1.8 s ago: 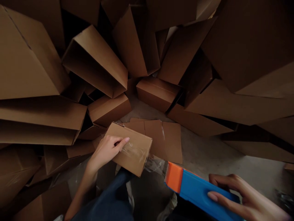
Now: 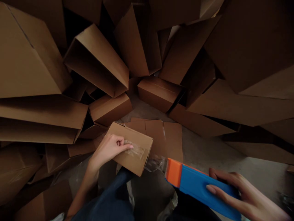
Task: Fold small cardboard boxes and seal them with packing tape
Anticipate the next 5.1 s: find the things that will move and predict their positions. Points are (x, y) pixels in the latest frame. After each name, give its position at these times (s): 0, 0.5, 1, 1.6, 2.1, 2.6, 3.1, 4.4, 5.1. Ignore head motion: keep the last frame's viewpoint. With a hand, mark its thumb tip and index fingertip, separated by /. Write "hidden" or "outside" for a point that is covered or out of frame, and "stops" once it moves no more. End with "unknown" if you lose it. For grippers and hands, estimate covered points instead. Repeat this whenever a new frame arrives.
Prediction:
blue and orange tape dispenser: (201, 188) (201, 188) (199, 184) (197, 183) (195, 181) (194, 181) (189, 176) (178, 169) (169, 162)
left hand: (132, 145)/(117, 150) (133, 145)/(117, 150) (133, 145)/(119, 150) (133, 145)/(118, 151) (133, 146)/(117, 151) (150, 163)/(137, 177) (154, 140)/(148, 157) (155, 146)/(156, 130) (151, 150)/(157, 130)
right hand: (211, 186)/(209, 174) (210, 186)/(209, 174) (207, 183)/(204, 172) (203, 179)/(201, 171) (200, 179)/(197, 172) (196, 177)/(195, 169) (192, 173)/(190, 167) (185, 169)/(187, 172) (176, 163)/(181, 166)

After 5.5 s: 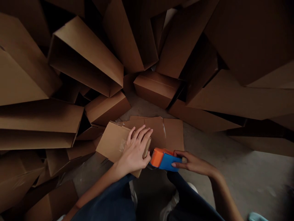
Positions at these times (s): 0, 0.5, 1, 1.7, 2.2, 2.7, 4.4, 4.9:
blue and orange tape dispenser: (165, 160) (161, 156) (161, 157) (158, 155) stops
left hand: (147, 151)/(154, 130) (148, 152)/(154, 132) (149, 151)/(154, 132) (150, 153)/(154, 132) (152, 146)/(154, 132) (152, 145)/(154, 133) (150, 150)/(156, 133) (149, 146)/(154, 130)
right hand: (172, 164)/(178, 163) (168, 163)/(168, 158) (172, 157)/(169, 156) (165, 156)/(160, 152) (166, 152)/(160, 149) (155, 154)/(154, 143) (162, 159)/(157, 146) (164, 158)/(159, 146)

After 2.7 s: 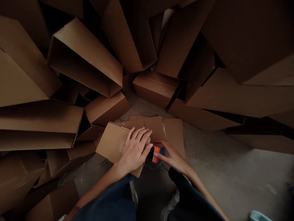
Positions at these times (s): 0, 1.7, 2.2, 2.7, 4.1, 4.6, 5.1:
small cardboard box: (124, 149) (125, 147) (125, 143) (124, 142) (130, 155) (125, 152) (125, 151)
left hand: (151, 144)/(153, 132) (150, 149)/(155, 132) (148, 145)/(154, 129) (148, 141)/(152, 126) (110, 125)/(118, 111) (147, 198)/(161, 148) (140, 179)/(161, 144)
right hand: (154, 153)/(154, 143) (162, 158)/(156, 145) (164, 157)/(159, 145) (165, 156)/(160, 145) (163, 156)/(158, 145) unknown

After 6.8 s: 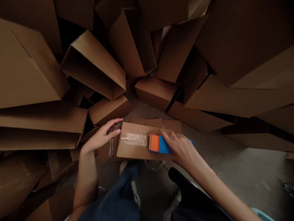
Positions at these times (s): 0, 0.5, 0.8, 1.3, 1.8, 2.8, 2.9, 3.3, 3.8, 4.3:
small cardboard box: (147, 142) (139, 142) (135, 140) (133, 141) (135, 141) (134, 139) (135, 141) (135, 141) (135, 140) (137, 140)
blue and orange tape dispenser: (164, 144) (158, 144) (147, 142) (142, 139) (148, 138) (171, 145) (180, 146) (192, 145) (186, 144) (184, 144)
left hand: (120, 131)/(123, 120) (136, 123)/(138, 115) (130, 123)/(131, 120) (130, 123)/(131, 124) (130, 123)/(130, 126) (131, 122)/(131, 125) (131, 122)/(131, 125) (131, 122)/(131, 125) (131, 122)/(131, 125) (150, 124)/(153, 119)
right hand: (176, 148)/(160, 132) (161, 141)/(150, 131) (146, 139)/(140, 134) (150, 147)/(141, 131) (149, 138)/(153, 138) (184, 137)/(192, 149) (193, 138)/(201, 149) (205, 137)/(214, 149) (194, 136)/(200, 146) (190, 136)/(198, 146)

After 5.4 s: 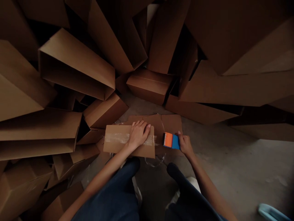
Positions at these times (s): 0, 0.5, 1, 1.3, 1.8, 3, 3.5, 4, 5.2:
small cardboard box: (130, 141) (130, 140) (129, 140) (130, 140) (130, 139) (131, 138) (131, 137) (134, 135) (132, 138)
blue and orange tape dispenser: (172, 141) (177, 142) (178, 142) (174, 141) (173, 141) (173, 143) (172, 141) hidden (168, 136)
right hand: (176, 131)/(177, 143) (183, 131)/(181, 142) (185, 132)/(185, 143) (177, 136)/(177, 134) (175, 147)/(169, 132) (169, 147)/(160, 135) (168, 146)/(161, 136) unknown

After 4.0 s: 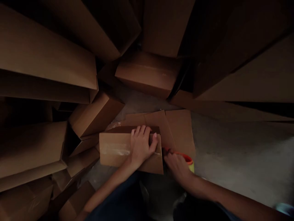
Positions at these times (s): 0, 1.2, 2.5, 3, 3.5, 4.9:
small cardboard box: (131, 152) (129, 154) (123, 163) (125, 154) (125, 156) (125, 157)
left hand: (153, 134)/(152, 135) (153, 134)/(151, 134) (114, 136)/(122, 137) (147, 153)/(136, 135) (146, 147)/(138, 140) (141, 148)/(141, 139)

